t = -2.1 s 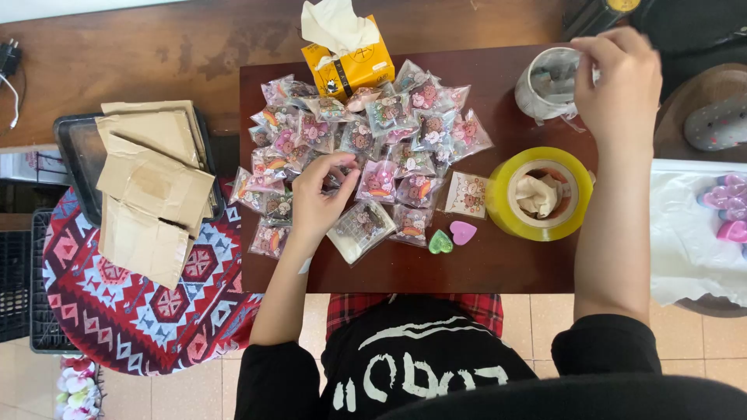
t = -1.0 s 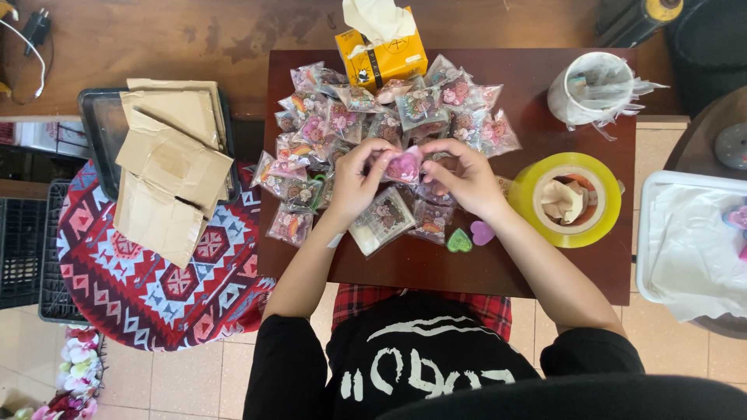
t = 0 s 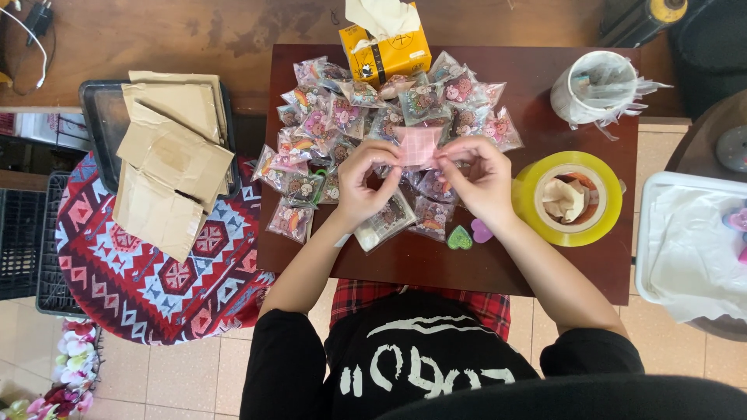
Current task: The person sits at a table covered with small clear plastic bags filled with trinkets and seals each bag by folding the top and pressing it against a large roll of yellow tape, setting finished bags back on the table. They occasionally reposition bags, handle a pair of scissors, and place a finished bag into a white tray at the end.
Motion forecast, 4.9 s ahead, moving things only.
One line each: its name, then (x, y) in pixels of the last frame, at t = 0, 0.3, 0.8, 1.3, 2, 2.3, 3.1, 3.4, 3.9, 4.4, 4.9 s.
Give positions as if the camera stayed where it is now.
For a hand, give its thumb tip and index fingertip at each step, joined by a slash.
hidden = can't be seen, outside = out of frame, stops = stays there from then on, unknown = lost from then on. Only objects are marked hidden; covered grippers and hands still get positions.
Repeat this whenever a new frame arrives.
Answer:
pink printed bag with pink heart inside: (418, 147) (417, 144) (418, 145) (417, 140) (421, 158) (421, 153) (368, 106) (382, 100) stops
cream printed plastic bag: (496, 187) (496, 187) (496, 187) (496, 187) (496, 187) (496, 187) (496, 187) (496, 187) (496, 187) (483, 191) (444, 167)
left hand: (400, 167)/(397, 164) (402, 156)/(395, 159) (401, 161)/(388, 159) (398, 157)/(397, 138) (401, 156)/(401, 147) (402, 156)/(402, 147) (350, 113)/(345, 105) (367, 92)/(356, 78) (398, 198)/(394, 181) (433, 154)/(434, 147) (432, 167)/(436, 143)
right hand: (444, 161)/(448, 148) (445, 151)/(445, 148) (441, 157)/(449, 155) (435, 165)/(435, 139) (430, 169)/(434, 141) (431, 163)/(430, 137) (433, 157)/(431, 152) (413, 194)/(414, 189) (418, 187)/(419, 180) (482, 172)/(481, 163) (459, 151)/(466, 138)

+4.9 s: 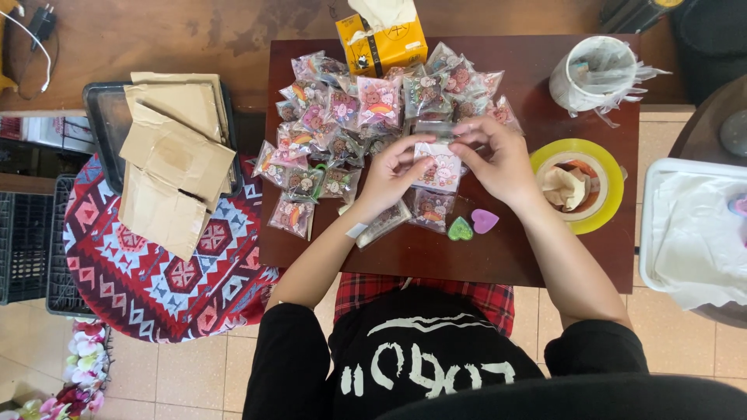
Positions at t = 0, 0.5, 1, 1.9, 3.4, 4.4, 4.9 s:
cream printed plastic bag: (437, 163) (436, 161) (431, 161) (426, 170) (415, 166) (424, 187) (420, 176)
green heart trinket: (460, 230) (460, 230) (460, 230) (460, 230) (459, 195) (443, 168) (434, 155)
left hand: (429, 163)/(432, 139) (428, 162)/(425, 152) (422, 158)/(416, 152) (423, 165)/(426, 166) (412, 154)/(414, 157) (425, 171)/(433, 162) (415, 152)/(424, 143)
right hand: (455, 147)/(461, 133) (451, 156)/(459, 129) (456, 152)/(457, 146) (449, 180)/(444, 157) (459, 214)/(455, 190) (455, 182)/(445, 154) (452, 172)/(445, 139)

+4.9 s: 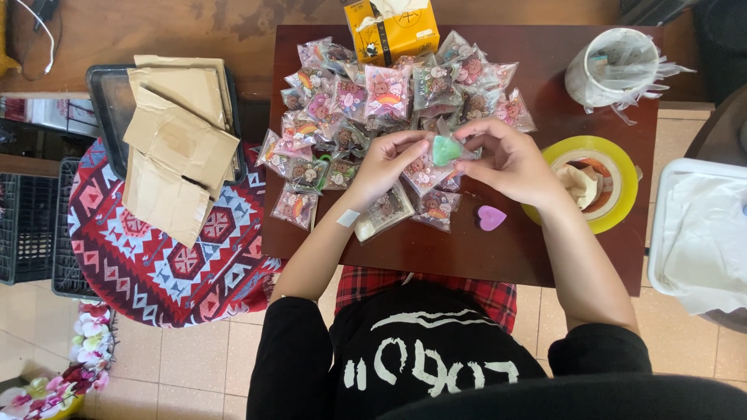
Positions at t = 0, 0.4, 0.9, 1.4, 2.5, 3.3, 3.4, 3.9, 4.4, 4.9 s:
cream printed plastic bag: (428, 170) (428, 163) (431, 164) (435, 161) (442, 162) (440, 164) (437, 162) (432, 167) (441, 160) (437, 176)
green heart trinket: (445, 149) (438, 151) (439, 158) (443, 153) (444, 155) (438, 158) (434, 157) (431, 164) (433, 168) (435, 176)
right hand: (462, 167)/(456, 134) (455, 173)/(451, 143) (450, 165)/(458, 147) (459, 152)/(461, 142) (462, 142)/(471, 135) (455, 150)/(455, 142) (457, 147)/(460, 138) (449, 159)/(461, 151) (456, 156)/(462, 129) (455, 154)/(456, 151)

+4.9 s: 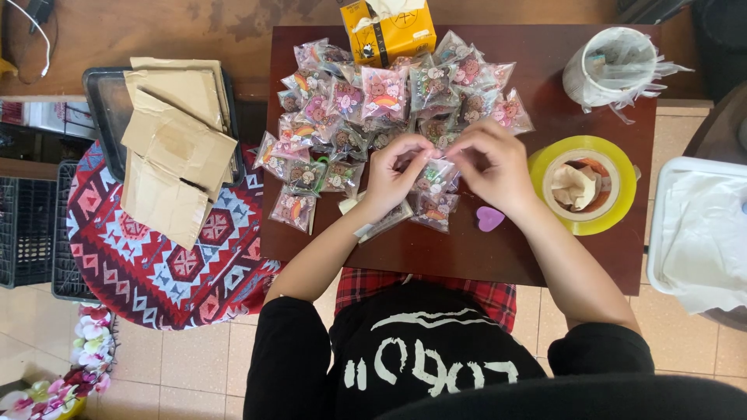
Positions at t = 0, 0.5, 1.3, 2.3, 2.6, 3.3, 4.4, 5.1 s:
cream printed plastic bag: (435, 175) (435, 174) (435, 173) (418, 160) (420, 158) (423, 162) (425, 161) (432, 158)
green heart trinket: (433, 175) (433, 176) (432, 176) (415, 160) (418, 161) (420, 164) (422, 164) (429, 157)
clear adhesive backing strip: hidden hidden hidden (559, 118) (622, 67) (611, 78) hidden hidden
left hand: (428, 153)/(430, 148) (433, 161)/(429, 153) (431, 159)/(428, 152) (405, 134)/(404, 132) (410, 137)/(408, 134) stops
right hand: (452, 153)/(454, 149) (440, 166)/(442, 152) (445, 163)/(444, 155) (566, 97)/(575, 97) (640, 68)/(649, 66) (623, 95)/(623, 87) (672, 64)/(643, 47) (450, 148)/(447, 141)

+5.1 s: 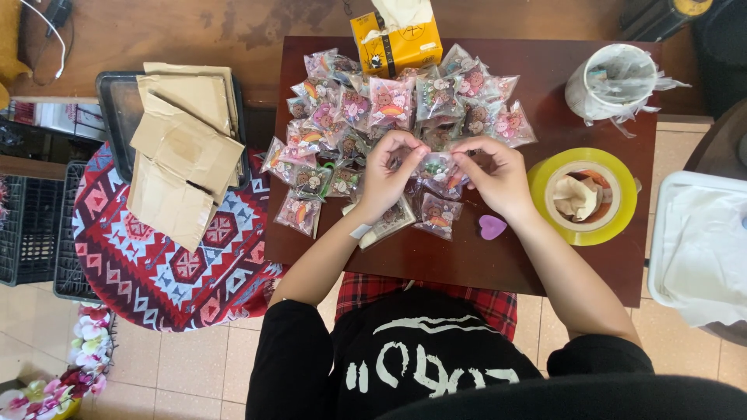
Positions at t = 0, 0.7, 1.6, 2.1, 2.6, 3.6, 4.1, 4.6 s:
cream printed plastic bag: (438, 169) (439, 149) (436, 150) (449, 148) (446, 168) (429, 133) (435, 128) (435, 128)
left hand: (421, 151)/(417, 146) (425, 157)/(418, 152) (425, 164)/(422, 155) (431, 158)/(432, 142) (428, 156)/(432, 144) (430, 151)/(421, 120) (420, 140)/(410, 105) (400, 152)/(403, 122)
right hand: (455, 160)/(454, 153) (464, 152)/(467, 143) (457, 159)/(459, 150) (466, 151)/(466, 143) (463, 157)/(455, 141) (464, 151)/(470, 132) (442, 174)/(443, 169) (416, 200)/(418, 195)

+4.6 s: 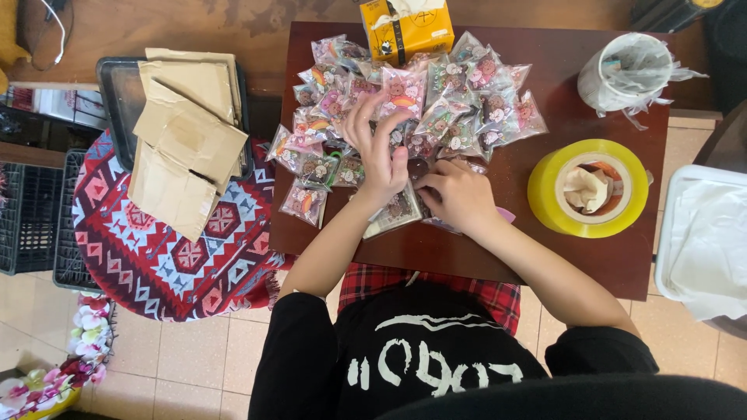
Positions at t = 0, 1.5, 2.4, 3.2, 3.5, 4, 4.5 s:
purple heart trinket: (505, 216) (505, 216) (505, 216) (505, 216) (505, 216) (494, 219) (500, 173)
pale blue printed plastic bag: (394, 208) (447, 146) (458, 152) (450, 148) (449, 140) (442, 138) (450, 150)
left hand: (404, 144)/(407, 113) (439, 150)/(428, 109) (439, 163)/(431, 114) (438, 154)/(432, 115) (440, 159)/(437, 121) (430, 151)/(424, 123) (439, 172)/(436, 148)
right hand: (420, 193)/(422, 188) (484, 135)/(487, 126) (473, 143)/(474, 136) (459, 159)/(467, 139) (462, 154)/(470, 136) (483, 235)/(485, 195) (492, 162)/(487, 160)

